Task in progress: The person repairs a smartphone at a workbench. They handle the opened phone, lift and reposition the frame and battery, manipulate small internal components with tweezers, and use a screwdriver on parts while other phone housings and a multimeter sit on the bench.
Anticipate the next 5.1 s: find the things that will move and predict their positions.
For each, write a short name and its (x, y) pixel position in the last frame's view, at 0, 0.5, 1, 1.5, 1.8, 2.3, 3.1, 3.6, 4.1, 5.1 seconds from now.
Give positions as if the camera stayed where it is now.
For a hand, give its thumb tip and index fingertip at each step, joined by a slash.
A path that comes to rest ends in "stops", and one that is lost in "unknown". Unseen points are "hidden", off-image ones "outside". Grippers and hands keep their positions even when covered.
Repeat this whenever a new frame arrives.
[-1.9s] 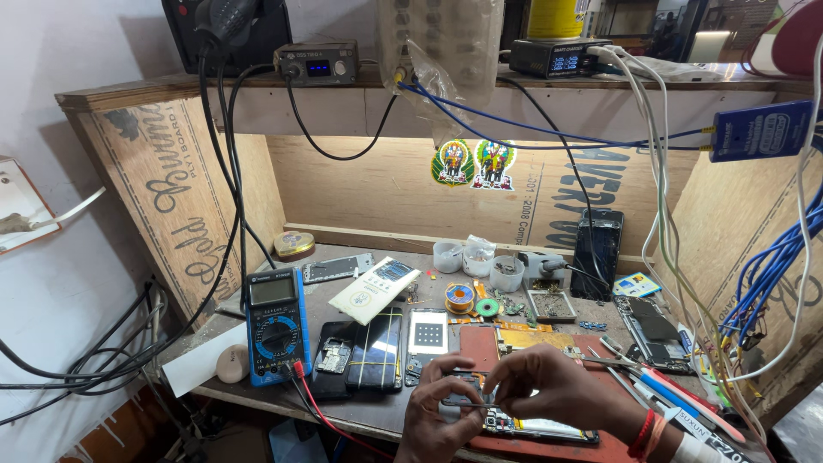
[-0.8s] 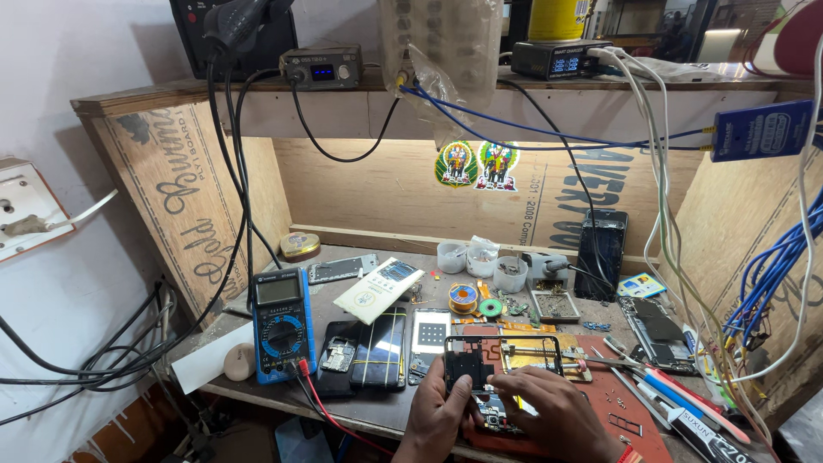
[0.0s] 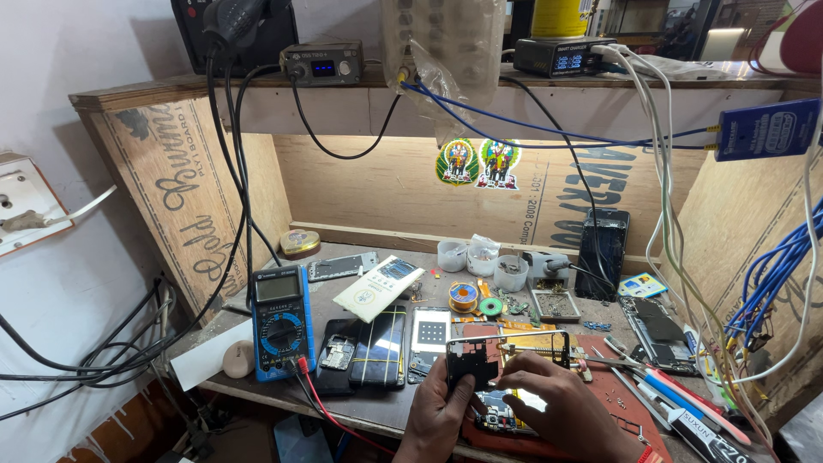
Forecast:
right hand: (506, 406)/(497, 389) (506, 406)/(495, 389) (506, 406)/(495, 390) (507, 400)/(500, 386) (506, 405)/(500, 391) (502, 405)/(496, 390) (516, 400)/(519, 389) (510, 388)/(503, 393) (501, 383)/(498, 394) (519, 375)/(512, 389)

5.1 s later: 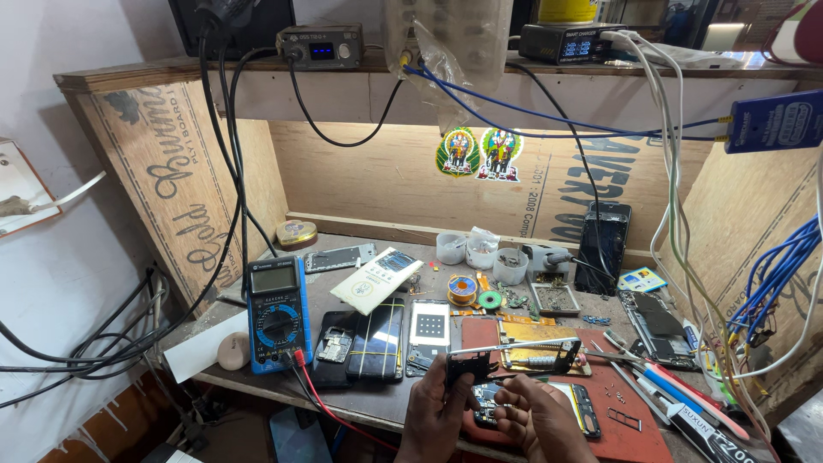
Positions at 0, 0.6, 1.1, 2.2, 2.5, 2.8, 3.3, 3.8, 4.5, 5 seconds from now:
black phone midframe: (511, 360) (513, 363) (512, 360) (505, 353) (504, 353) (502, 353) (497, 350) (499, 347) (495, 344) (500, 353)
right hand: (517, 373)/(509, 387) (501, 373)/(499, 392) (497, 369)/(488, 386) (510, 390)/(508, 392) (506, 397)/(508, 378) (501, 396)/(498, 380) (492, 392)/(493, 379) (501, 373)/(504, 368) stops

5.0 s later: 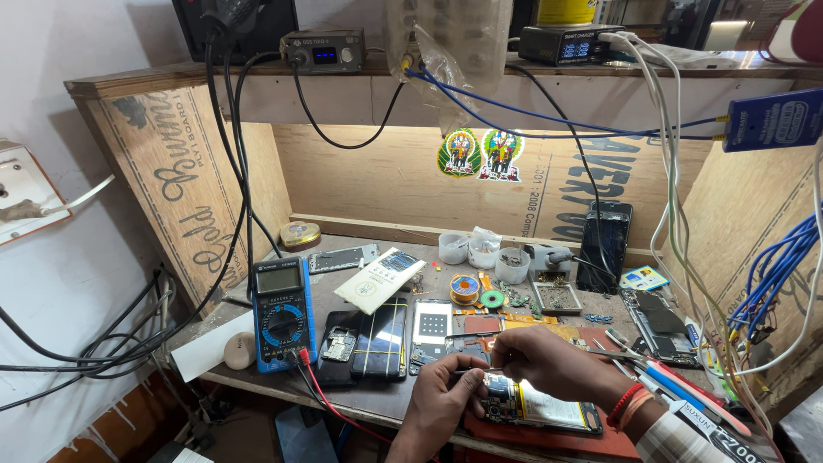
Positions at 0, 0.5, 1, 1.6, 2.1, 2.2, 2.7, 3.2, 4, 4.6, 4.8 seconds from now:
black phone midframe: (502, 352) (505, 364) (512, 373) (514, 373) (518, 373) (518, 373) (515, 370) (513, 370) (510, 368) (509, 356) (510, 348)
right hand: (502, 375)/(500, 366) (497, 369)/(496, 362) (505, 374)/(498, 369) (507, 377)/(497, 368) (509, 377)/(500, 370) (509, 377)/(500, 370) (501, 374)/(498, 373) (499, 373)/(498, 376) (496, 375)/(501, 377) (502, 390)/(495, 382) (503, 386)/(494, 379)

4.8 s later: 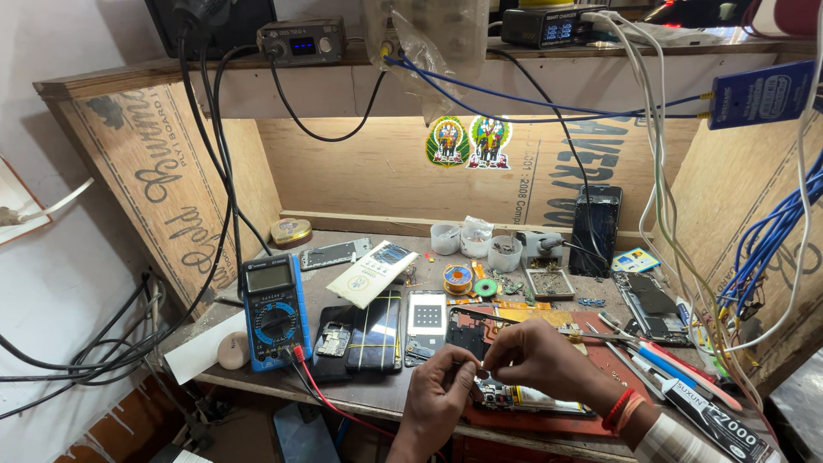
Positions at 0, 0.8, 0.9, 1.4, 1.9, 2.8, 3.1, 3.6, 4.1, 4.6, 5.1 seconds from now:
black phone midframe: (502, 342) (501, 328) (503, 327) (512, 325) (510, 315) (515, 317) (515, 317) (515, 320) (515, 319) (512, 316) (509, 314)
left hand: (474, 364)/(476, 369) (473, 361)/(472, 361) (473, 361)/(462, 354) (481, 342)/(485, 333) (479, 334)/(482, 325) (478, 329)/(480, 326) stops
right hand: (496, 379)/(486, 373) (499, 375)/(500, 363) (500, 373)/(501, 362) (508, 364)/(507, 356) (507, 346)/(508, 333) (508, 343)/(506, 332) (507, 342)/(503, 331) (511, 346)/(511, 335) (509, 343)/(507, 333) stops

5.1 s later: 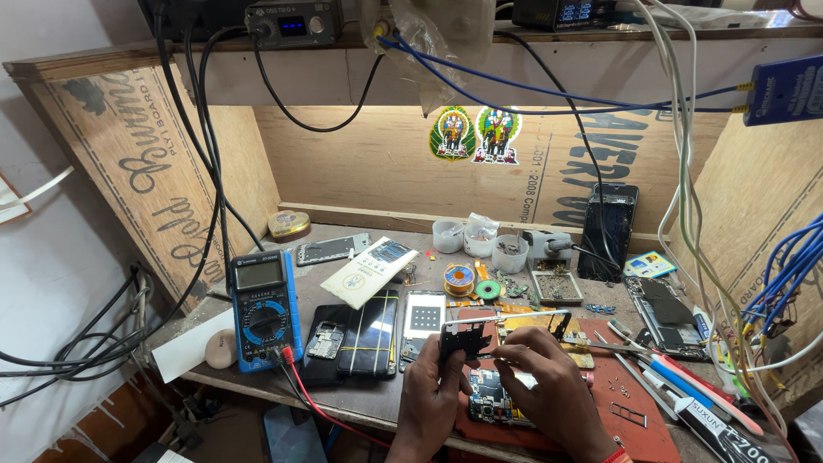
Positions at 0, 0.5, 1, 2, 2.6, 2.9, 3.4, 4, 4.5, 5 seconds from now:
black phone midframe: (503, 334) (507, 336) (511, 340) (512, 343) (515, 347) (512, 348) (510, 347) (512, 346) (509, 344) (505, 340)

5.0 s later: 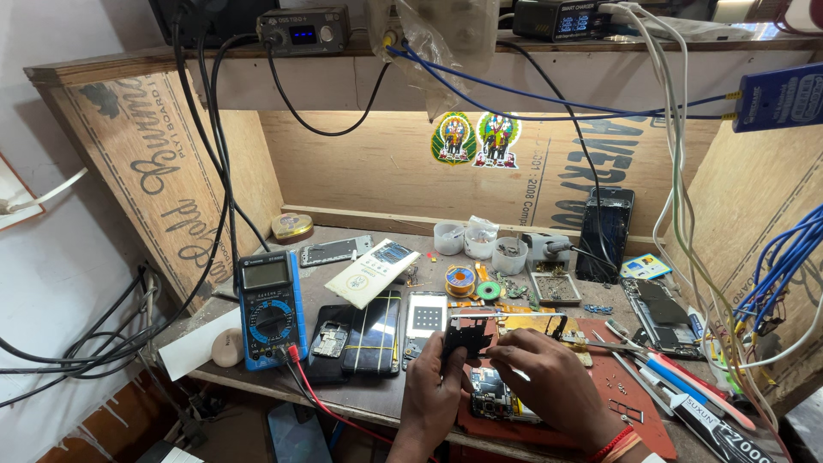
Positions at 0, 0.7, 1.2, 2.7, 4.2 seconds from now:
right hand: (495, 367)/(491, 355) (522, 378)/(524, 367) (580, 393)/(571, 373) stops

